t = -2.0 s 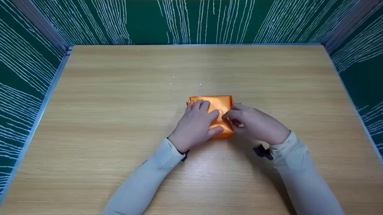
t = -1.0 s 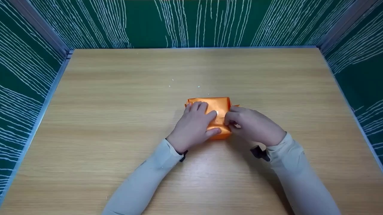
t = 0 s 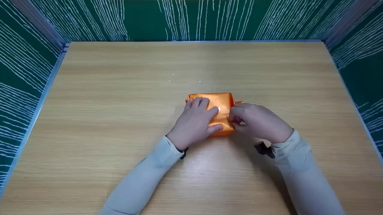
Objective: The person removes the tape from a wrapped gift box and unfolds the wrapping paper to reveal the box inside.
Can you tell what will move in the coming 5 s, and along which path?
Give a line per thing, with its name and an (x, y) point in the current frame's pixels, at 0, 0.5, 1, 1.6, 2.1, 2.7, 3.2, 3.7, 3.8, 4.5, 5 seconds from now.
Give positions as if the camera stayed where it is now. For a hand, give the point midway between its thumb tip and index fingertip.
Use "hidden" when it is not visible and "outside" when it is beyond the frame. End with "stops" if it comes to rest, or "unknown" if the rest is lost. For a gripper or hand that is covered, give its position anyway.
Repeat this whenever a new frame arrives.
left hand: (226, 120) (226, 119) (227, 117) (220, 111) (196, 105) (207, 116) stops
right hand: (241, 123) (249, 116) (229, 120) stops

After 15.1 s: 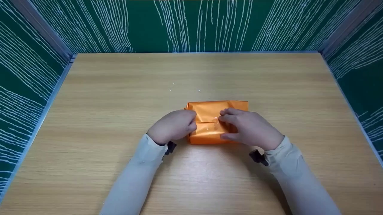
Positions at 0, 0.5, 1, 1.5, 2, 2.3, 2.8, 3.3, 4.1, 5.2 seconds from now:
left hand: (199, 124) (203, 118) (202, 119) (201, 119) (198, 119) (195, 119) (188, 119) (201, 114) (219, 126) (218, 124)

